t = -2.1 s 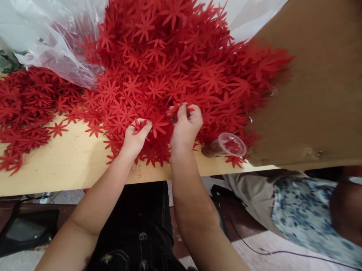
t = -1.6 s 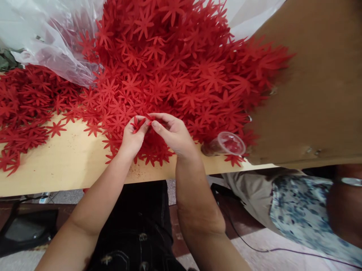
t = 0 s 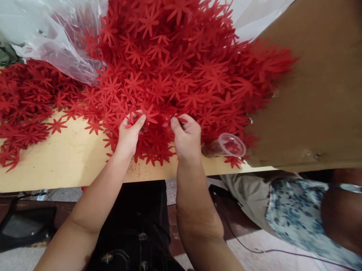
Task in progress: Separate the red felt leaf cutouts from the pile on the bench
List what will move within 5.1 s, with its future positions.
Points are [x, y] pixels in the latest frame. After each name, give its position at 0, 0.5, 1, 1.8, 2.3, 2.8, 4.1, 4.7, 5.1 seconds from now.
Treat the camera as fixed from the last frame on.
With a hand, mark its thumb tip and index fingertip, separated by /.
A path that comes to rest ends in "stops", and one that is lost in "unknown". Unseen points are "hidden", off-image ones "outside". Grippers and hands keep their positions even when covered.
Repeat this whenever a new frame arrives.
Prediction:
small stack of red felt leaf cutouts: [173, 118] [173, 113] [159, 118] [166, 113] [173, 112] [155, 118] [167, 114] [175, 112] [160, 116]
left hand: [146, 115]/[141, 114] [150, 116]/[145, 123] [153, 119]/[145, 127] [145, 112]/[143, 119] [147, 116]/[145, 113] [145, 113]/[143, 118] [162, 122]/[156, 123] [157, 117]/[146, 127] [157, 117]/[153, 122]
right hand: [170, 117]/[170, 123] [172, 114]/[169, 121] [161, 117]/[162, 122] [170, 111]/[171, 115] [170, 111]/[168, 116] [157, 122]/[152, 120] [166, 112]/[170, 111] [176, 108]/[170, 112] [158, 117]/[160, 118]

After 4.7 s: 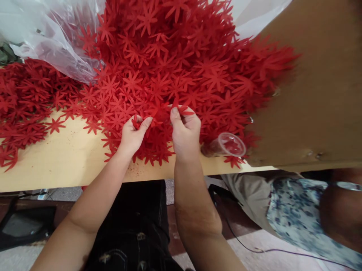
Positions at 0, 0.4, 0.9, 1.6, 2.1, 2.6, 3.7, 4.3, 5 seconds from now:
small stack of red felt leaf cutouts: [173, 111] [157, 116] [152, 121] [157, 115] [138, 112] [141, 112] [147, 123] [148, 119] [173, 116]
left hand: [154, 116]/[143, 127] [154, 116]/[150, 121] [153, 117]/[148, 118] [150, 114]/[146, 126] [142, 111]/[142, 119] [148, 113]/[145, 118] [151, 117]/[151, 120] [149, 118]/[146, 118] [141, 111]/[137, 117]
right hand: [173, 107]/[168, 111] [154, 116]/[157, 117] [181, 104]/[181, 107] [160, 113]/[163, 118] [177, 106]/[169, 112] [172, 108]/[173, 123] [153, 124]/[153, 120] [148, 124]/[163, 116] [180, 112]/[179, 121]

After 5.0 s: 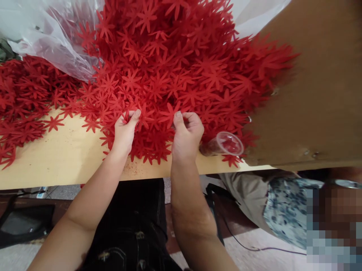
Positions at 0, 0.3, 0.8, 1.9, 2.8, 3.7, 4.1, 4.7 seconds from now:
small stack of red felt leaf cutouts: [171, 115] [176, 113] [159, 115] [158, 114] [156, 119] [150, 117] [179, 112] [157, 117]
left hand: [139, 109]/[135, 116] [144, 111]/[141, 110] [155, 120]/[154, 122] [154, 121]/[154, 114] [155, 118]/[152, 119] [146, 112]/[140, 122] [135, 110]/[131, 115] [155, 121]/[151, 122]
right hand: [178, 111]/[177, 120] [176, 110]/[178, 117] [157, 118]/[161, 122] [159, 114]/[162, 115] [159, 113]/[160, 123] [154, 121]/[157, 125] [179, 112]/[179, 122] [165, 115]/[167, 123]

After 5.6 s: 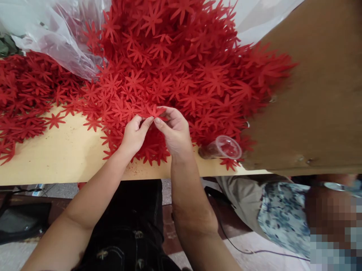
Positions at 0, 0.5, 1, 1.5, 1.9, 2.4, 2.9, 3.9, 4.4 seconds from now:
small stack of red felt leaf cutouts: [153, 114] [167, 110] [166, 121] [158, 118] [151, 123] [168, 128] [179, 133] [150, 105] [114, 92]
left hand: [154, 117]/[151, 122] [145, 110]/[140, 126] [153, 119]/[149, 110] [157, 120]/[156, 117] [153, 118]/[148, 123] [167, 129]/[163, 119] [138, 115]/[135, 114] [148, 101]/[147, 105] [113, 92]/[117, 86]
right hand: [154, 119]/[157, 109] [169, 112]/[167, 116] [171, 113]/[166, 130] [157, 119]/[161, 122] [156, 123]/[157, 126] [176, 120]/[171, 133] [188, 128]/[182, 136] [150, 103]/[154, 105] [169, 89]/[177, 79]

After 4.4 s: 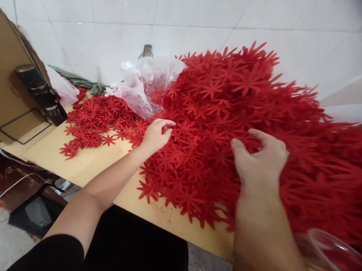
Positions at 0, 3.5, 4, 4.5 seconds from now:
left hand: [168, 130]/[173, 126] [200, 132]/[202, 127] [230, 148]/[251, 150] [189, 162]/[200, 146]
right hand: [231, 142]/[243, 135] [226, 147]/[202, 133] unknown

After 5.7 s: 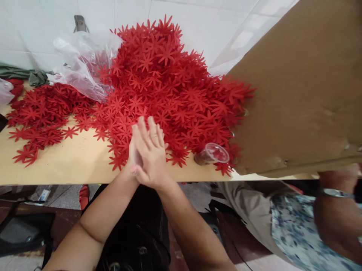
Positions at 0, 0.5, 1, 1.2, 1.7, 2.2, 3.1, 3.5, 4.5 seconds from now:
left hand: [132, 131]/[145, 115] [152, 131]/[163, 124] [135, 129]/[146, 117] [135, 123]/[162, 116] [135, 128]/[159, 120] [135, 128]/[155, 121] [146, 134]/[149, 134] [148, 135]/[152, 135] [151, 131]/[158, 134]

